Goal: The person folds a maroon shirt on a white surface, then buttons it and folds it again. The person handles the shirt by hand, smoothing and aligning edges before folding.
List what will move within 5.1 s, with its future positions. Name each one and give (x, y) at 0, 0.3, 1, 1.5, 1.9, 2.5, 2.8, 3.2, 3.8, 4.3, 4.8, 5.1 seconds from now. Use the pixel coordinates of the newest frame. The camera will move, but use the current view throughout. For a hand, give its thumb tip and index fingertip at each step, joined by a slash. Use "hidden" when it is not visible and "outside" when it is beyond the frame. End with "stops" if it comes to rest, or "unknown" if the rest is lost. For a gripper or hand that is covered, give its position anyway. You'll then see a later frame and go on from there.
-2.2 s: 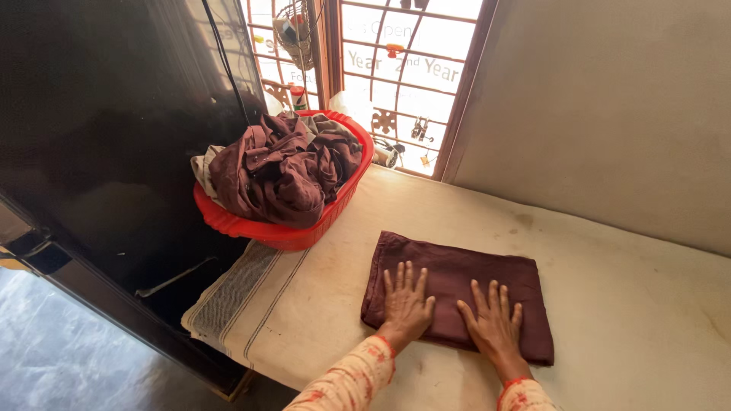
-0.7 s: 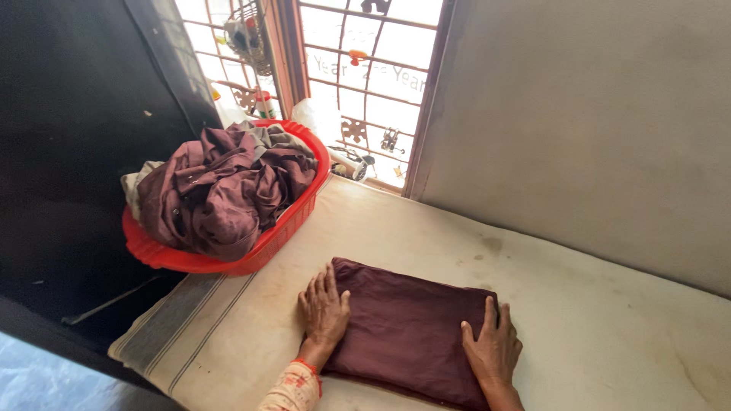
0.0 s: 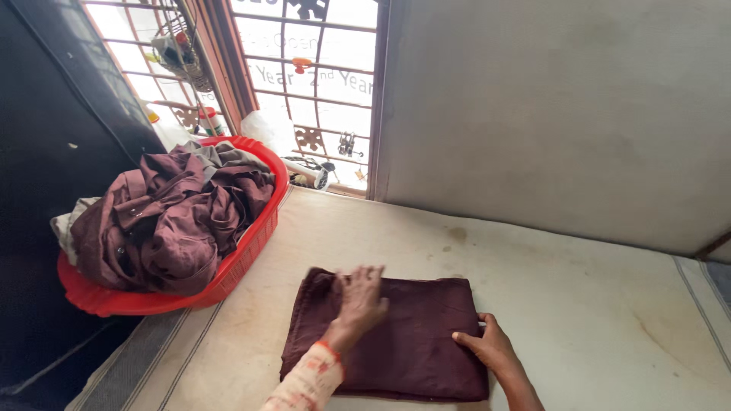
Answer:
folded maroon garment: (386, 336) (385, 335) (392, 328) (504, 317) outside outside outside (714, 355) (720, 357) outside outside outside
left hand: (383, 302)/(379, 265) (432, 310)/(441, 259) (441, 272)/(446, 256) (510, 236)/(507, 227) (721, 273)/(706, 263) outside outside (693, 264)/(683, 261) (711, 278)/(671, 281) outside/(691, 343) outside/(726, 377) outside
right hand: (455, 334)/(479, 319) (461, 333)/(462, 311) (467, 352)/(478, 337) (581, 329)/(576, 303) outside outside outside outside outside outside outside outside

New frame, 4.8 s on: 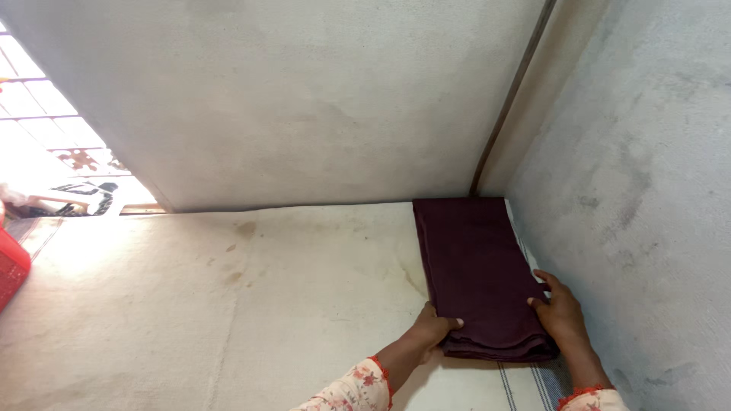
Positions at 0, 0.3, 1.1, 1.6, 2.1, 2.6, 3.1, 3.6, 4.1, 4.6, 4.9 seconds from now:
left hand: (464, 321)/(442, 304) (458, 322)/(433, 278) (468, 271)/(457, 245) (466, 235)/(456, 211) (471, 254)/(460, 227) (493, 332)/(474, 296) (484, 360)/(484, 322) (499, 364)/(488, 327) (479, 312)/(468, 278) (475, 318)/(463, 284) (467, 327)/(455, 291)
right hand: (527, 301)/(533, 272) (527, 300)/(533, 271) (474, 254)/(485, 231) (467, 231)/(477, 209) (474, 246)/(480, 223) (490, 311)/(489, 283) (529, 360)/(506, 319) (538, 360)/(515, 324) (479, 297)/(494, 269) (477, 309)/(496, 281) (471, 315)/(492, 286)

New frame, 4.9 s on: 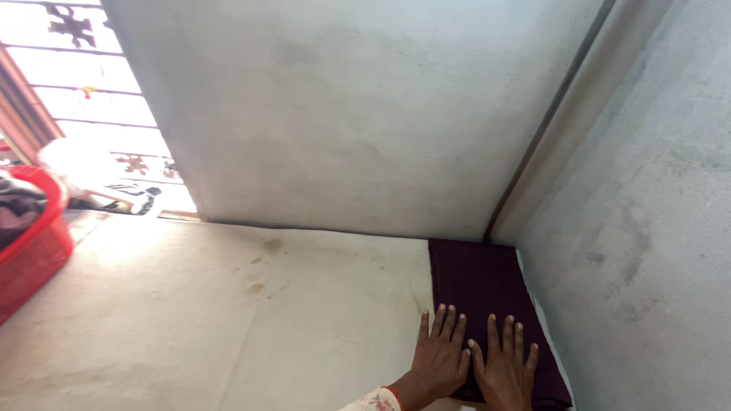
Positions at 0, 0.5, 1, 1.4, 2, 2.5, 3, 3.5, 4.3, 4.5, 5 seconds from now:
maroon long-sleeved button shirt: (16, 205) (16, 205) (16, 205) (16, 205) (16, 205) outside outside (72, 305) (73, 313) (99, 305) (158, 298)
left hand: (467, 349)/(458, 315) (404, 358)/(394, 317) (286, 355)/(275, 315) (163, 336)/(154, 301) outside outside outside (102, 335)/(116, 312) (20, 314)/(24, 288) (32, 309)/(22, 285) (52, 286)/(62, 261)
right hand: (472, 342)/(494, 317) (413, 342)/(432, 305) (309, 340)/(321, 301) (184, 330)/(189, 289) outside outside outside (142, 330)/(148, 308) (48, 361)/(73, 289) (80, 336)/(102, 306) (215, 285)/(247, 264)

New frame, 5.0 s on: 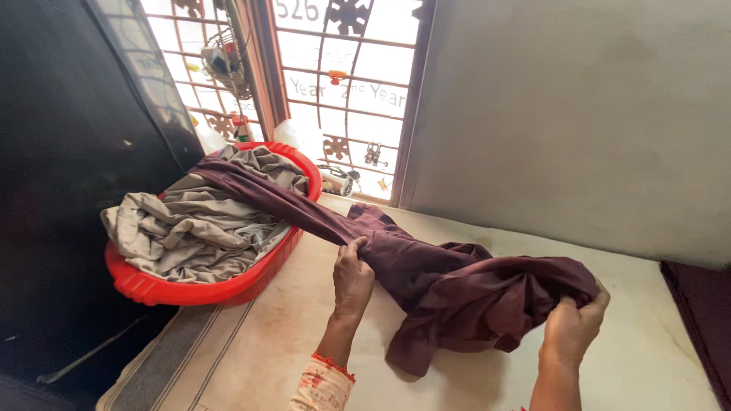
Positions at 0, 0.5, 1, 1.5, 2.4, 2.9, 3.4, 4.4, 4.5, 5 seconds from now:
maroon long-sleeved button shirt: (451, 291) (423, 296) (401, 271) (391, 257) (393, 265) (486, 248) (468, 289) (452, 310) (453, 314) (448, 318)
left hand: (357, 261)/(363, 238) (364, 222)/(368, 206) (385, 190)/(384, 171) (376, 145)/(372, 133) (346, 259)/(372, 226) (410, 244)/(409, 237) (397, 204)/(407, 212) (422, 335)/(439, 328) (415, 337)/(430, 330) (434, 322)/(416, 320)
right hand: (559, 293)/(585, 276) (393, 275)/(419, 224) (384, 193)/(382, 189) (416, 194)/(422, 180) (439, 236)/(425, 232) (608, 169)/(587, 175) (566, 226)/(555, 235) (490, 367)/(490, 346) (480, 383)/(475, 368) (451, 325)/(466, 314)

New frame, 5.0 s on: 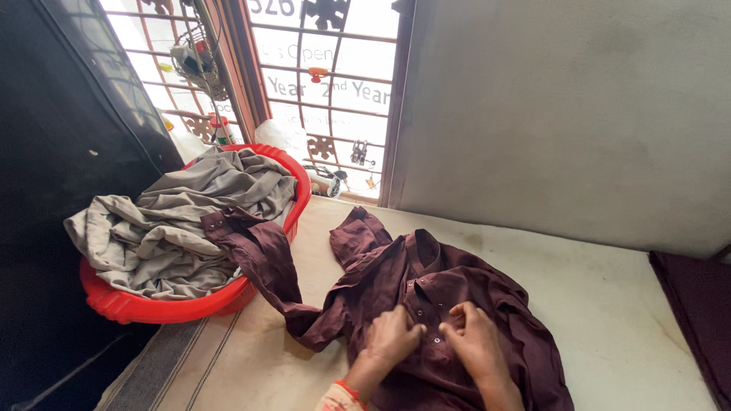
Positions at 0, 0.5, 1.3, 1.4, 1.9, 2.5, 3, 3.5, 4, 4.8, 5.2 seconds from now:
left hand: (425, 327)/(406, 325) (432, 333)/(412, 325) (443, 320)/(439, 329) (443, 325)/(443, 332) (441, 328)/(443, 335) (441, 332)/(444, 336) (442, 331)/(444, 336) (438, 334)/(440, 339) (439, 331)/(440, 337) (445, 337)/(436, 341) (439, 340)/(431, 340)
right hand: (443, 329)/(457, 317) (449, 336)/(452, 331) (464, 323)/(465, 319) (466, 324)/(466, 320) (454, 336)/(453, 332) (452, 340)/(452, 333) (450, 340)/(452, 332) (452, 348)/(447, 333) (451, 350)/(446, 331) (449, 337)/(446, 331) (443, 341)/(443, 334)

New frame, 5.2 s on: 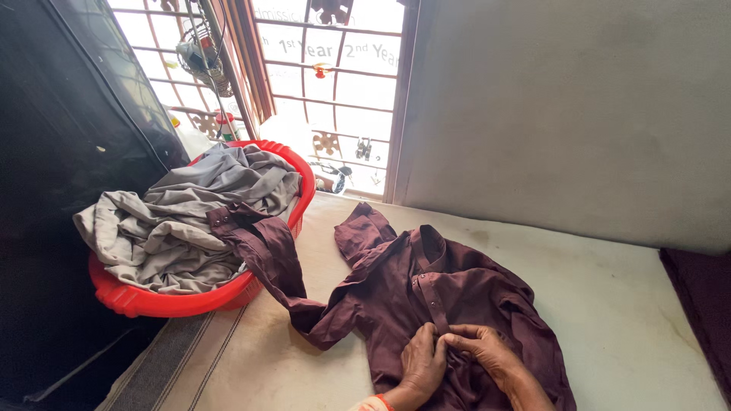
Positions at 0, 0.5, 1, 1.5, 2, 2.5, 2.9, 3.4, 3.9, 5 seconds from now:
right hand: (448, 338)/(448, 331) (455, 329)/(445, 332) (452, 331)/(446, 333) (450, 334)/(445, 337) (458, 327)/(452, 326) (462, 328)/(458, 318) (459, 331)/(460, 322) (461, 329)/(455, 325) (456, 332)/(451, 328) (456, 332)/(449, 334)

